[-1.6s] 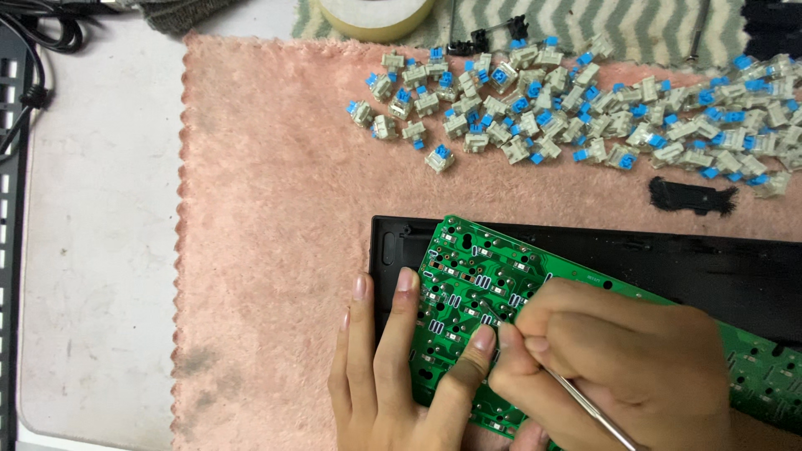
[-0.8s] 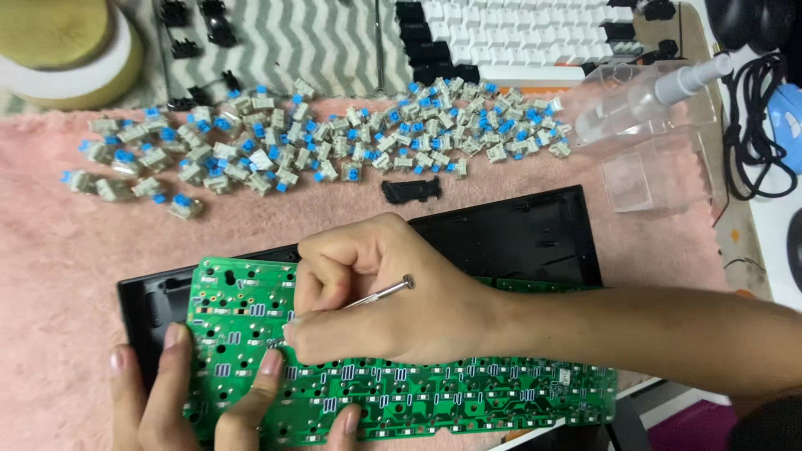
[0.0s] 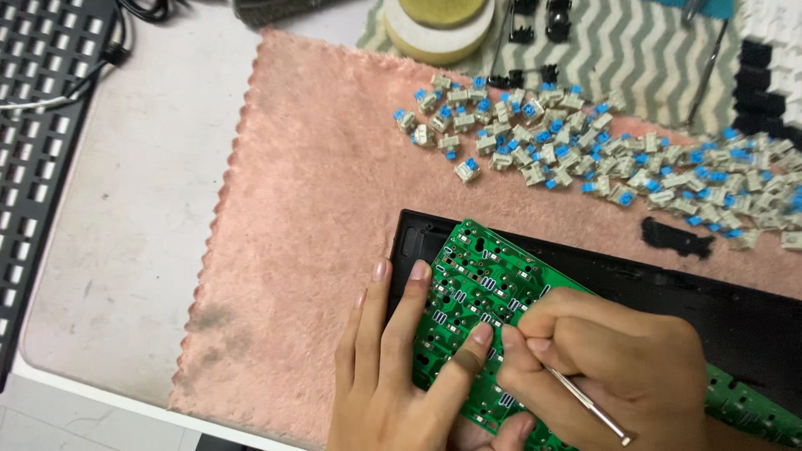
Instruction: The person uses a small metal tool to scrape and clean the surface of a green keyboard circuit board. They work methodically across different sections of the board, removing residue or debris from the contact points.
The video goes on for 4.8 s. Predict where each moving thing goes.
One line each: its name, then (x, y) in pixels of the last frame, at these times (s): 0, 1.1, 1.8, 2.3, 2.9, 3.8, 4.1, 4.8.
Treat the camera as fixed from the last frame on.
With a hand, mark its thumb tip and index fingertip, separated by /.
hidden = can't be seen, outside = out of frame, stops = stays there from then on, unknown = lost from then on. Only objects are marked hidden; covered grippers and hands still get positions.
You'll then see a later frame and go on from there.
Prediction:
left hand: (538, 411)/(490, 331) (554, 418)/(493, 328) (556, 432)/(496, 333) (548, 426)/(494, 333) (556, 433)/(493, 341) (556, 422)/(496, 335) (555, 422)/(497, 332) (554, 416)/(490, 338)
right hand: (510, 339)/(574, 374) (499, 335)/(563, 359) (507, 328)/(600, 381) (502, 325)/(580, 370) (508, 328)/(602, 380) (508, 329)/(597, 367) (505, 330)/(588, 369) (502, 333)/(582, 367)

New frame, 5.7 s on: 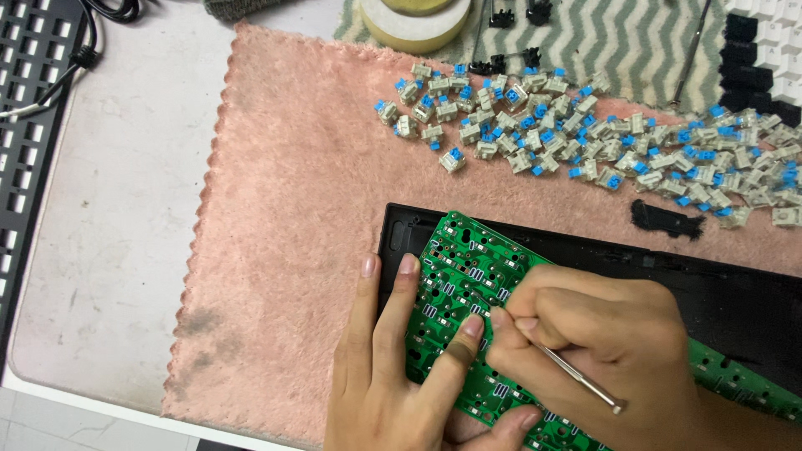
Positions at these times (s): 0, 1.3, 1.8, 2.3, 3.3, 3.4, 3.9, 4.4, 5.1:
green keyboard circuit board: (614, 382) (614, 394) (633, 389) (615, 409) (599, 438) (596, 438) (592, 431) (580, 399) (584, 376)
small metal screwdriver: (564, 366) (624, 321) outside (791, 205) (601, 315) (605, 402) (640, 302) (795, 215) (727, 395)
small black cloth scrap: (665, 219) (665, 219) (675, 216) (667, 221) (514, 300) (495, 342) (547, 260) (635, 198) (634, 195)
left hand: (543, 407)/(479, 316) (548, 402)/(482, 325) (574, 421)/(477, 342) outside/(472, 360) (507, 432)/(435, 320) (506, 434)/(437, 320) (499, 427)/(431, 313) (462, 392)/(386, 274) (341, 363)/(298, 284)
right hand: (488, 318)/(572, 350) (540, 283)/(596, 315) (724, 222)/(729, 197) (668, 251)/(684, 227) (524, 379)/(564, 400) (519, 413)/outside (557, 307)/(638, 369) (652, 220)/(797, 269) (554, 403)/outside

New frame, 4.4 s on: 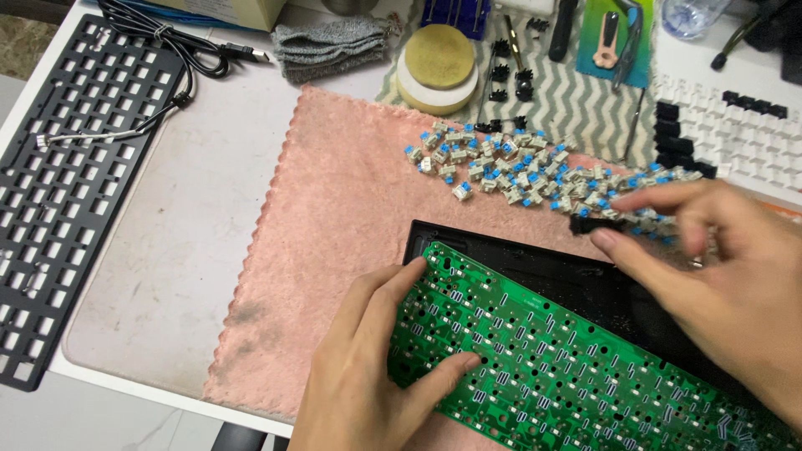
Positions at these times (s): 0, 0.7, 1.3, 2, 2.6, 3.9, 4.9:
green keyboard circuit board: (564, 373) (567, 367) (577, 353) (572, 352) (572, 352) (556, 356) (583, 344)
small metal screwdriver: (693, 225) (666, 355) (656, 316) (644, 336) (568, 310) (576, 314) (580, 301)
left hand: (475, 356)/(420, 262) (376, 339)/(346, 273) (293, 336)/(279, 285) (364, 352)/(337, 253) (465, 355)/(450, 282) (457, 333)/(451, 288) (464, 333)/(460, 292)
right hand: (607, 234)/(698, 260) (544, 376)/(655, 412) (567, 362)/(647, 367) (613, 316)/(551, 309) (533, 295)/(514, 293) (526, 311)/(560, 310) (539, 299)/(558, 302)

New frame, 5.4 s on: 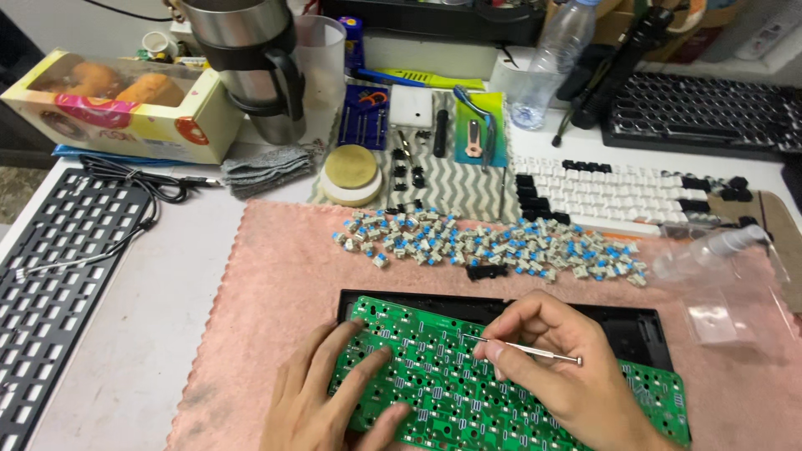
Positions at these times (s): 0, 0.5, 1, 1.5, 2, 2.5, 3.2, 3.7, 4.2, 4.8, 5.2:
green keyboard circuit board: (508, 386) (518, 393) (530, 391) (536, 388) (528, 382) (527, 377) (526, 388) (528, 393) stops
small metal screwdriver: (526, 350) (565, 363) (581, 361) (515, 370) (456, 366) (469, 381) (464, 370) stops
left hand: (408, 405)/(385, 352) (427, 422)/(398, 337) (449, 410)/(414, 333) (455, 404)/(416, 335) (408, 363)/(414, 334) (421, 366)/(415, 334) (436, 381)/(417, 341) (453, 395)/(418, 339) (453, 397)/(420, 341) stops
right hand: (489, 348)/(496, 343) (528, 359)/(530, 354) (537, 357)/(547, 348) (466, 368)/(486, 359) (425, 349)/(460, 371) (435, 361)/(450, 391) (429, 348)/(465, 373) (431, 340)/(468, 364) stops

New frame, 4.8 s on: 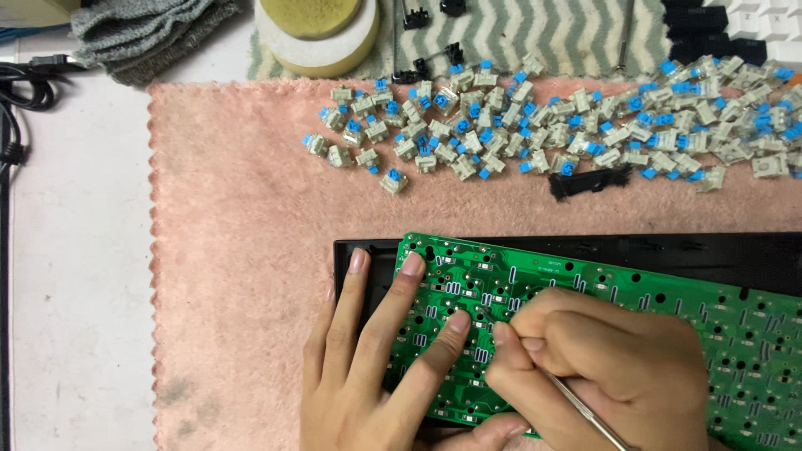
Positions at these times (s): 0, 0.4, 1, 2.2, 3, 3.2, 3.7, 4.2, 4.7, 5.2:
right hand: (498, 324)/(580, 382) (493, 322)/(572, 384) (490, 322)/(565, 389) (493, 326)/(569, 387) (488, 325)/(570, 381) (488, 328)/(569, 383) (496, 329)/(584, 381) (488, 329)/(582, 381) (484, 334)/(585, 383) (481, 328)/(573, 384)

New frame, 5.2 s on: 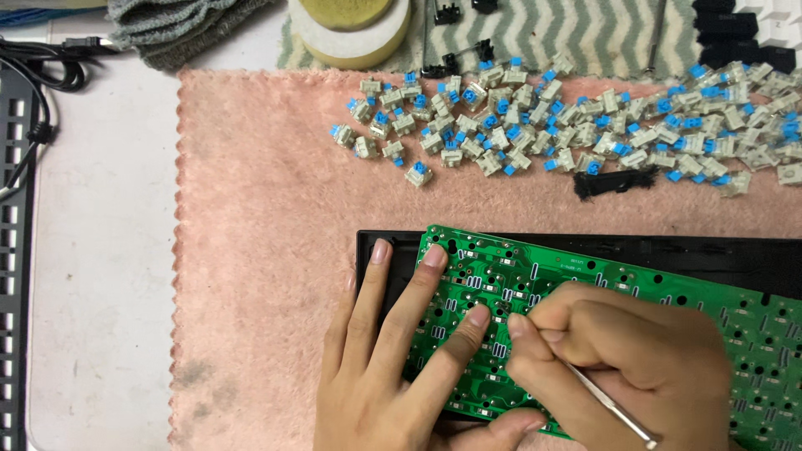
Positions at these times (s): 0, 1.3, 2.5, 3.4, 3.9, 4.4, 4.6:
green keyboard circuit board: (654, 358) (655, 355) (686, 382) outside outside outside outside
small metal screwdriver: (589, 386) (594, 386) outside (700, 361) (652, 436) (652, 390) (630, 406)
small black cloth scrap: (614, 182) (614, 182) (614, 182) (579, 312) (549, 350) (564, 315) (542, 338)
left hand: (545, 415)/(486, 313) (547, 409)/(487, 311) (561, 422)/(494, 323) outside/(490, 393) outside/(484, 370) outside/(485, 373) outside/(488, 373)
right hand: (505, 319)/(601, 377) (510, 318)/(609, 374) outside/(711, 227) (592, 374)/(714, 431) (552, 422)/outside (621, 375)/(603, 385) (585, 407)/(590, 417)

